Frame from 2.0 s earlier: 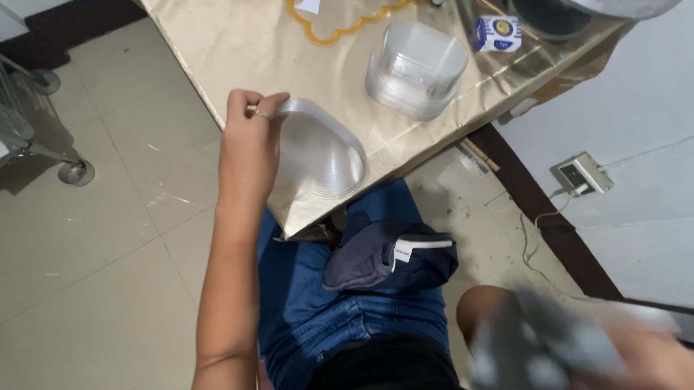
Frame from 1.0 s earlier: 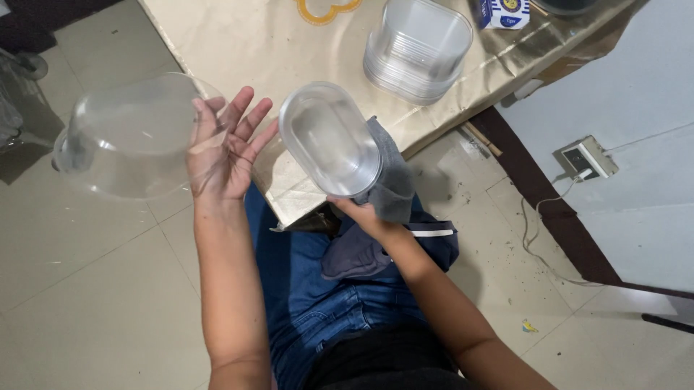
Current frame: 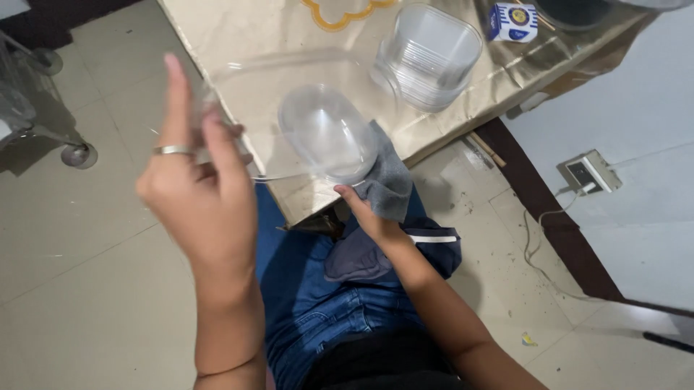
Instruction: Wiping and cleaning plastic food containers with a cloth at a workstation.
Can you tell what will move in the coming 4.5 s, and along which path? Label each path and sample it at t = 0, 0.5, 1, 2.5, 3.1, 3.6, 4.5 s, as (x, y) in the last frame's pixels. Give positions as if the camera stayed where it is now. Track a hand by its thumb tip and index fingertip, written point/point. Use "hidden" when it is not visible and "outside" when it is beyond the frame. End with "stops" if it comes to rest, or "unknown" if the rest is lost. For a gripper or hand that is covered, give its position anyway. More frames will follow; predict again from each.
grey cloth: (387, 179) (386, 176) (388, 172) (387, 154) (389, 154) (386, 160) (373, 174)
stack of clear oval plastic containers: (327, 132) (322, 131) (328, 129) (307, 150) (317, 154) (310, 159) (309, 140)
single clear plastic container: (298, 115) (315, 95) (318, 115) (268, 131) (310, 146) hidden hidden
left hand: (214, 113)/(184, 63) (221, 85)/(215, 48) (255, 82)/(256, 64) (201, 119)/(200, 109) (263, 126)/(257, 94) (259, 146)/(256, 116) (270, 147)/(262, 125)
right hand: (335, 187)/(357, 156) (337, 183)/(346, 164) (342, 183)/(351, 164) (356, 166)/(358, 149) (373, 174)/(367, 161) (359, 173)/(356, 155) (387, 135)/(376, 140)

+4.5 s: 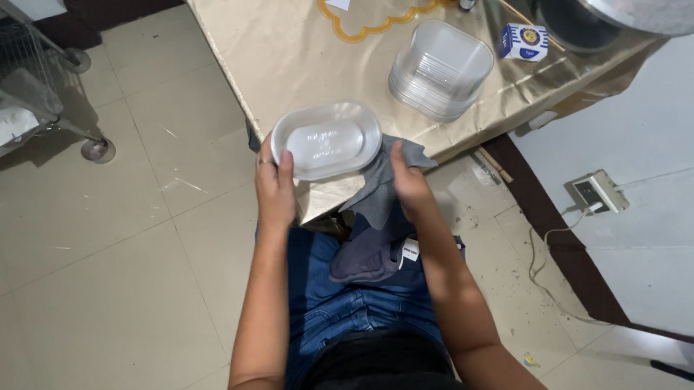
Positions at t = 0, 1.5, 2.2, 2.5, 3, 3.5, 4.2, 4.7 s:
grey cloth: (382, 182) (402, 190) (466, 128) (469, 129) (457, 136) (452, 136) (469, 135) (520, 137)
stack of clear oval plastic containers: (325, 141) (274, 63) stops
stack of clear rounded plastic tubs: (441, 70) (451, 84) (434, 107) (435, 99) (422, 103) (416, 103) (423, 91) (437, 77)
single clear plastic container: hidden hidden hidden hidden (347, 97) (331, 110) (344, 140) (348, 159)
left hand: (285, 151)/(279, 130) (454, 107)/(445, 19) (437, 151)/(426, 73) (444, 143)/(421, 60) (373, 129)/(300, 78) (356, 146)/(288, 99) (365, 160)/(308, 103) (360, 185)/(306, 132)
right hand: (396, 145)/(386, 150) (450, 167)/(410, 156) (417, 150)/(465, 86) (421, 150)/(473, 89) (416, 144)/(470, 93) (407, 146)/(464, 98) (440, 139)/(467, 111) (487, 149)/(519, 122)

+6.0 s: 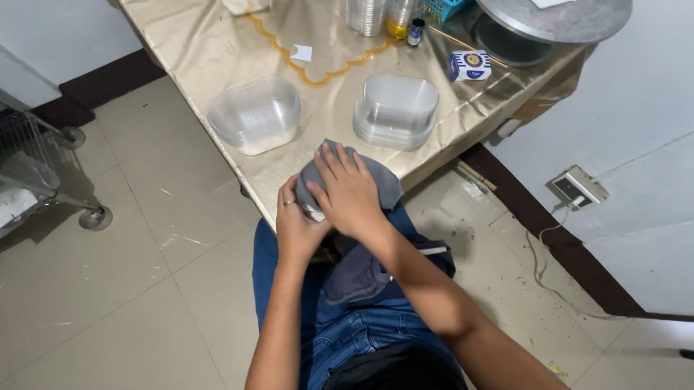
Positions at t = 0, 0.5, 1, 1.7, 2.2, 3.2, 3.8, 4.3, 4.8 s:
grey cloth: (349, 179) (351, 195) (348, 178) (340, 184) (342, 191) (349, 186) (344, 184) (360, 186) (356, 187)
left hand: (336, 207)/(297, 175) (320, 205)/(298, 172) (332, 205)/(291, 171) (324, 204)/(293, 172) (311, 208)/(292, 171) (335, 212)/(298, 175) (329, 212)/(295, 175) (341, 210)/(295, 175) (335, 213)/(295, 176)
right hand: (310, 188)/(314, 154) (329, 218)/(329, 179) (316, 186)/(325, 151) (312, 214)/(300, 172) (318, 220)/(312, 182) (322, 188)/(324, 158) (325, 193)/(336, 155) (351, 191)/(356, 156) (338, 191)/(350, 152)

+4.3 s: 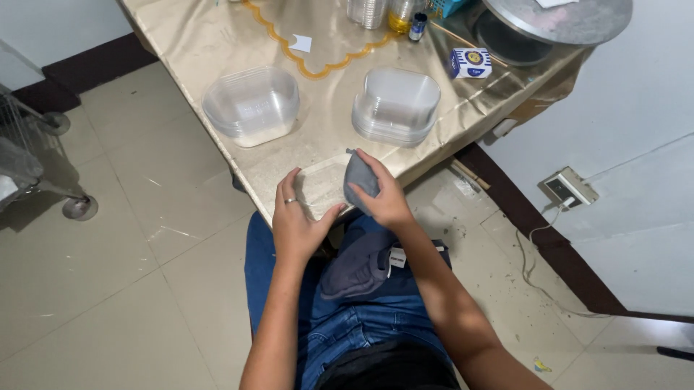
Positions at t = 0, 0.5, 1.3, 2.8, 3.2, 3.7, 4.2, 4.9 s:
grey cloth: (361, 181) (358, 182) (334, 204) (347, 195) (343, 185) (352, 176) (349, 191) (331, 188)
left hand: (342, 205)/(296, 169) (336, 208)/(295, 169) (324, 200)/(301, 170) (328, 209)/(299, 170) (339, 211)/(299, 171) (328, 206)/(299, 169) (329, 203)/(301, 169) (310, 195)/(276, 165)
right hand: (352, 185)/(357, 151) (339, 186)/(351, 146) (320, 189)/(329, 156) (343, 196)/(350, 155) (308, 159)/(319, 161) (325, 208)/(338, 168) (311, 178)/(326, 143) (294, 230)/(314, 172)

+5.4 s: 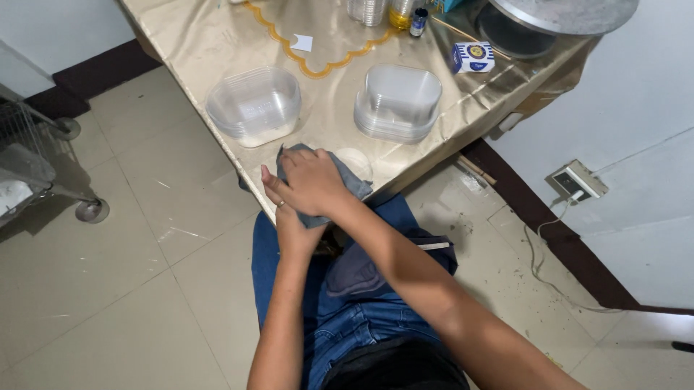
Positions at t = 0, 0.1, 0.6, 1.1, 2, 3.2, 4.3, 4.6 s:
grey cloth: (322, 184) (320, 184) (331, 187) (347, 180) (347, 177) (354, 181) (339, 167) (347, 174)
left hand: (332, 206)/(299, 168) (331, 206)/(299, 171) (307, 202)/(258, 168) (331, 199)/(265, 168) (335, 208)/(272, 168) (333, 199)/(304, 196) (324, 199)/(304, 201) (330, 206)/(304, 202)
right hand: (267, 184)/(283, 158) (271, 185)/(284, 161) (307, 236)/(319, 179) (303, 172)/(321, 135) (342, 171)/(342, 155) (349, 163)/(350, 131) (326, 175)/(348, 133) (337, 152)/(358, 121)

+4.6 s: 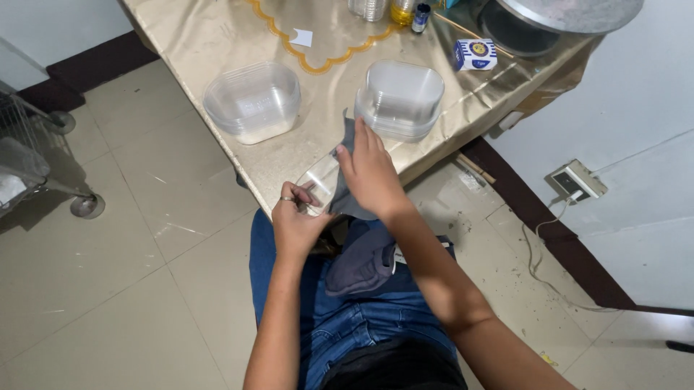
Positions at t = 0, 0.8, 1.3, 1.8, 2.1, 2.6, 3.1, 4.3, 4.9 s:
grey cloth: (349, 173) (323, 191) (345, 168) (344, 170) (320, 175) (341, 161) (326, 174) (318, 211) (329, 195)
single clear plastic container: (331, 178) (336, 170) (329, 176) (313, 164) (286, 151) (312, 152) (304, 174) (284, 168) (308, 172)
left hand: (332, 205)/(306, 202) (319, 203)/(302, 192) (333, 202)/(305, 200) (319, 199)/(286, 201) (299, 197)/(278, 199) (289, 202)/(315, 197) (310, 201)/(297, 188) (259, 185)/(289, 186) (274, 182)/(297, 169)
right hand: (339, 151)/(361, 119) (317, 201)/(317, 171) (340, 176)/(340, 152) (344, 166)/(355, 141) (303, 200)/(317, 168) (327, 172)/(347, 134) (309, 229)/(319, 165) (277, 266)/(299, 204) (334, 201)/(331, 182)

